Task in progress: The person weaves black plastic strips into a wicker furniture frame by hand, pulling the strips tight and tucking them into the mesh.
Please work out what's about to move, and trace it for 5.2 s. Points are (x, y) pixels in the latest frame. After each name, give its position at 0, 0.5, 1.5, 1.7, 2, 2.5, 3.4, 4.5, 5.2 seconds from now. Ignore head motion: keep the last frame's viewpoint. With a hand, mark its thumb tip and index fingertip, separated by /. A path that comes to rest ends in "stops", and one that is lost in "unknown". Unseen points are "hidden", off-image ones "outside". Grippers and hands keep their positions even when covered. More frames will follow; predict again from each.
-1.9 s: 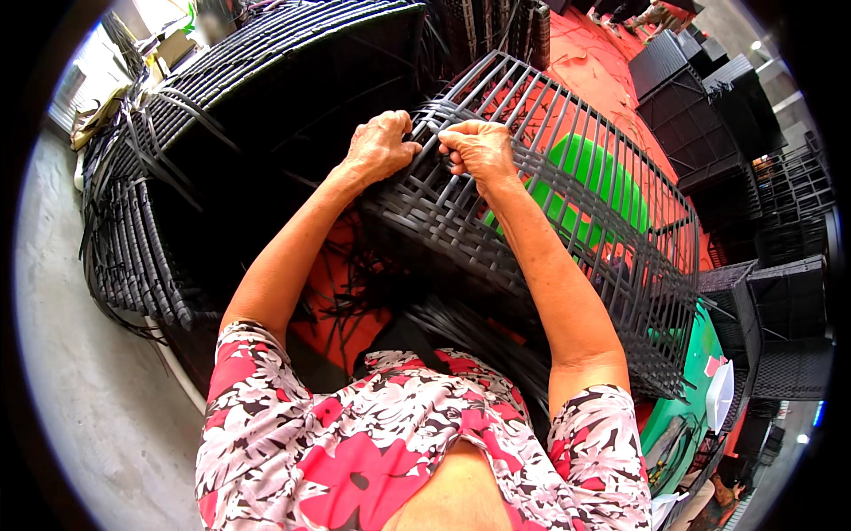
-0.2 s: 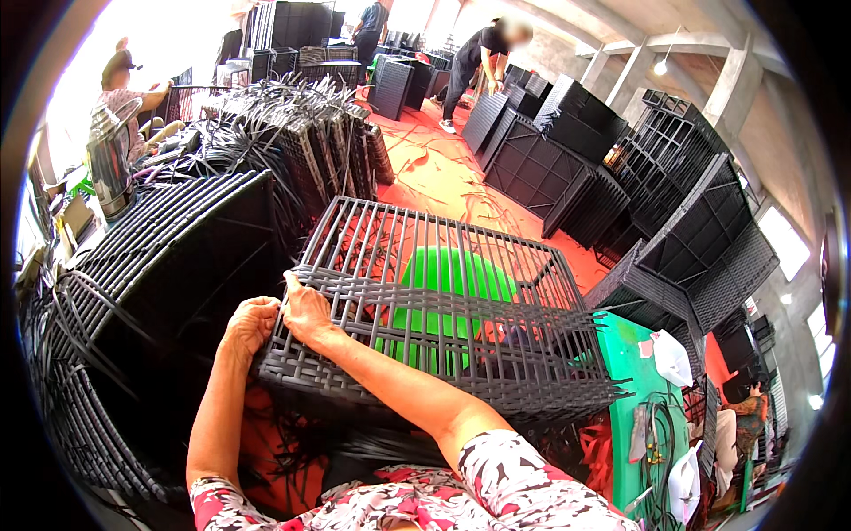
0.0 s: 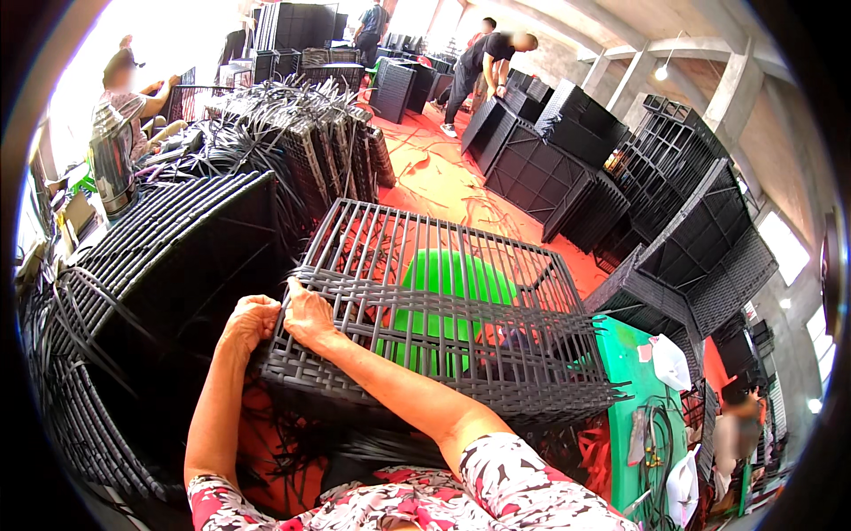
black plastic weaving strip: (282, 304) (247, 291) (240, 285) (228, 298) (241, 308) (218, 292) (247, 305) (229, 291) (226, 288)
black plastic weaving strip: (282, 309) (249, 299) (238, 290) (227, 301) (239, 316) (217, 295) (247, 314) (228, 296) (226, 295)
left hand: (279, 304)/(274, 308) (198, 271)/(198, 287) (263, 300)/(259, 306) (261, 305)/(251, 315) (183, 279)/(175, 295) (258, 295)/(257, 304) (211, 280)/(211, 289) (263, 310)/(253, 326) (256, 298)/(250, 311)
right hand: (292, 307)/(292, 279) (348, 409)/(341, 349) (362, 411)/(352, 366) stops

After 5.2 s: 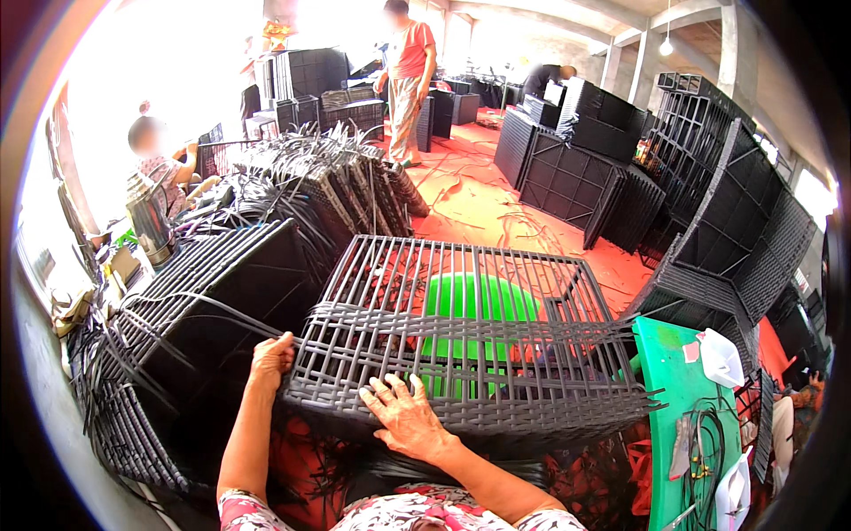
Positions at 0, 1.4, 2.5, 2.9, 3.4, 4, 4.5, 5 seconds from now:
black plastic weaving strip: (259, 324) (255, 329) (418, 370) (402, 367) (299, 349) (313, 345) (308, 348) (304, 349)
black plastic weaving strip: (259, 331) (254, 333) (416, 375) (400, 373) (298, 356) (313, 353) (307, 354) (302, 355)
left hand: (287, 332)/(282, 343) (234, 307)/(240, 313) (245, 322)/(249, 325) (243, 322)/(244, 321) (281, 329)/(278, 337) stops
right hand: (379, 432)/(367, 390) (360, 424)/(350, 388) (637, 374)/(639, 372) (631, 366)/(634, 368) (633, 356)/(635, 356) (631, 360)/(635, 350) (624, 363)/(626, 353) (623, 317)/(653, 277)

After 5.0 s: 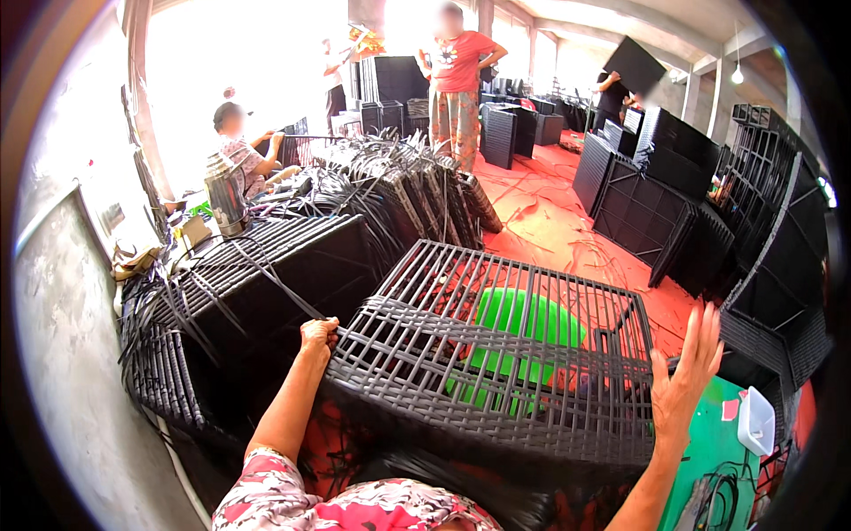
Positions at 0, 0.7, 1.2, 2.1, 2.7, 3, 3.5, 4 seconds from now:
right hand: (662, 358)/(699, 319) (521, 279)/(667, 135) (484, 370)/(553, 259) (477, 408)/(498, 376) (546, 242)/(626, 164) (407, 272)/(442, 174) (803, 289)/(799, 294) (491, 417)/(508, 377)

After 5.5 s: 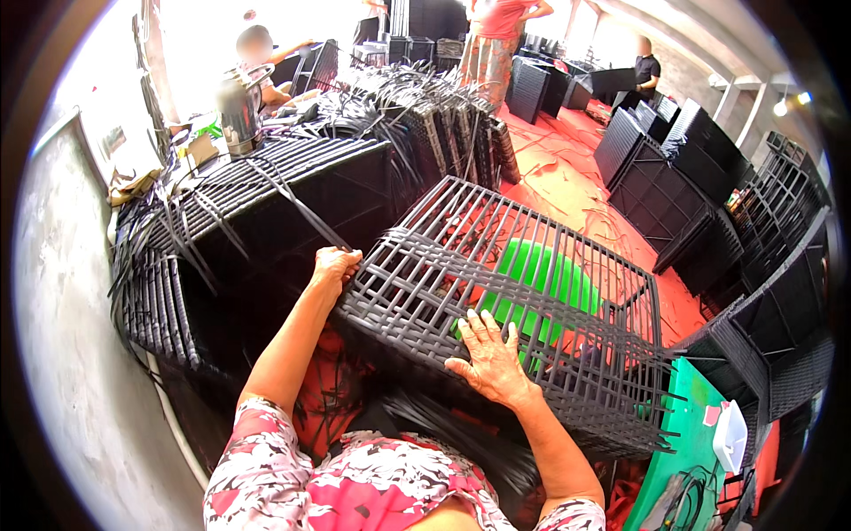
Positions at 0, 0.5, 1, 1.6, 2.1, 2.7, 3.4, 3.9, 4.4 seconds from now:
black plastic weaving strip: (375, 269) (371, 269) (358, 258) (361, 262) (346, 257) (347, 254) (359, 266) (339, 259) (360, 259)
black plastic weaving strip: (372, 275) (362, 274) (339, 257) (337, 259) (322, 255) (322, 252) (335, 266) (313, 261) (329, 275)
left hand: (362, 252)/(355, 258) (348, 250)/(340, 254) (325, 234)/(324, 240) (326, 233)/(322, 239) (303, 223)/(302, 232) (310, 222)/(312, 232) (328, 235)/(326, 239) (304, 232)/(303, 238) (325, 262)/(312, 268)
right hand: (448, 363)/(466, 322) (443, 363)/(463, 321) (463, 367)/(492, 331) (602, 388)/(618, 385) (601, 392)/(615, 388) (603, 393)/(616, 388) (596, 396)/(617, 383) (595, 391)/(611, 381) (606, 406)/(612, 396)

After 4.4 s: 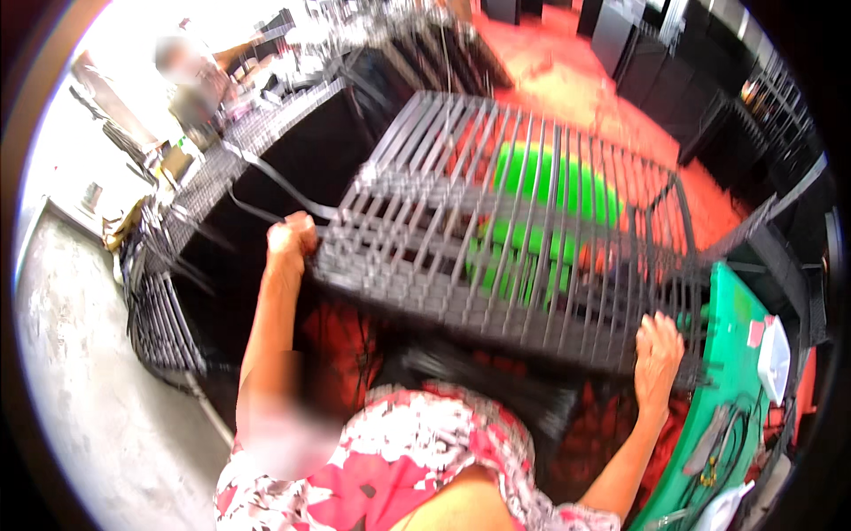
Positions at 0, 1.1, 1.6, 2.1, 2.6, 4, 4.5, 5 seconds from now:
black plastic weaving strip: (326, 212) (326, 212) (326, 212) (329, 206) (329, 183) (372, 191) stops
black plastic weaving strip: (319, 232) (328, 221) (328, 221) (324, 221) (298, 230) stops
left hand: (310, 222)/(296, 233) (451, 325)/(448, 267) (467, 243)/(457, 220) (388, 262)/(383, 232) (379, 216)/(372, 205) (623, 325)/(638, 288) (625, 312)/(637, 272) (550, 276)/(553, 247)
right hand: (643, 336)/(649, 322) (528, 347)/(561, 304) (528, 280)/(554, 251) (484, 337)/(501, 279) (481, 345)/(493, 290) (641, 312)/(663, 290) (638, 286)/(662, 271) (702, 261)/(702, 278)

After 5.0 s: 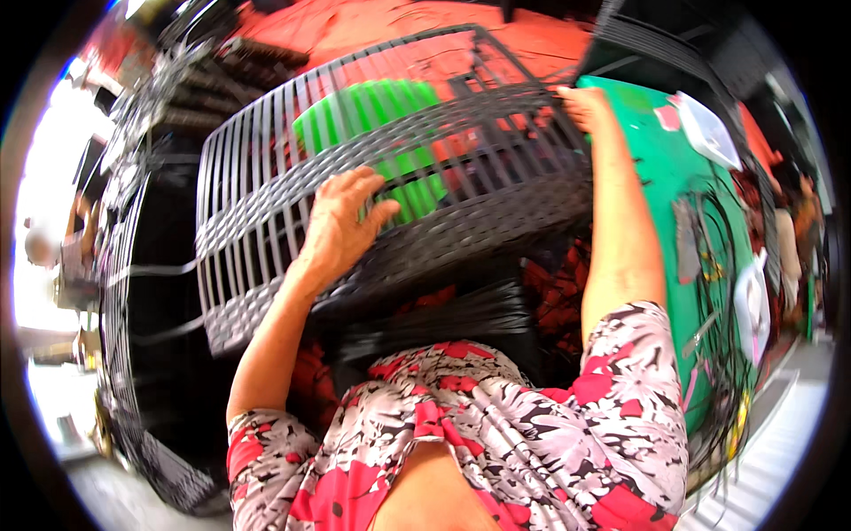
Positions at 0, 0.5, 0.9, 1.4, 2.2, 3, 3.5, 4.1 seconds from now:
black plastic weaving strip: (189, 267) (194, 264) (202, 253) (203, 252) (192, 266) stops
left hand: (388, 206)/(376, 179) (184, 257)/(186, 263) (196, 246)/(196, 252) (191, 249)/(193, 254) (290, 333)/(248, 286) (441, 320)/(443, 311) (435, 323)/(435, 316) (438, 327)/(442, 316)
right hand: (558, 85)/(568, 100) (585, 95)/(583, 102) (587, 94)/(585, 102) (588, 88)/(582, 99) (404, 296)/(396, 253) (453, 313)/(453, 305) (453, 317)/(452, 313) (458, 319)/(459, 313)

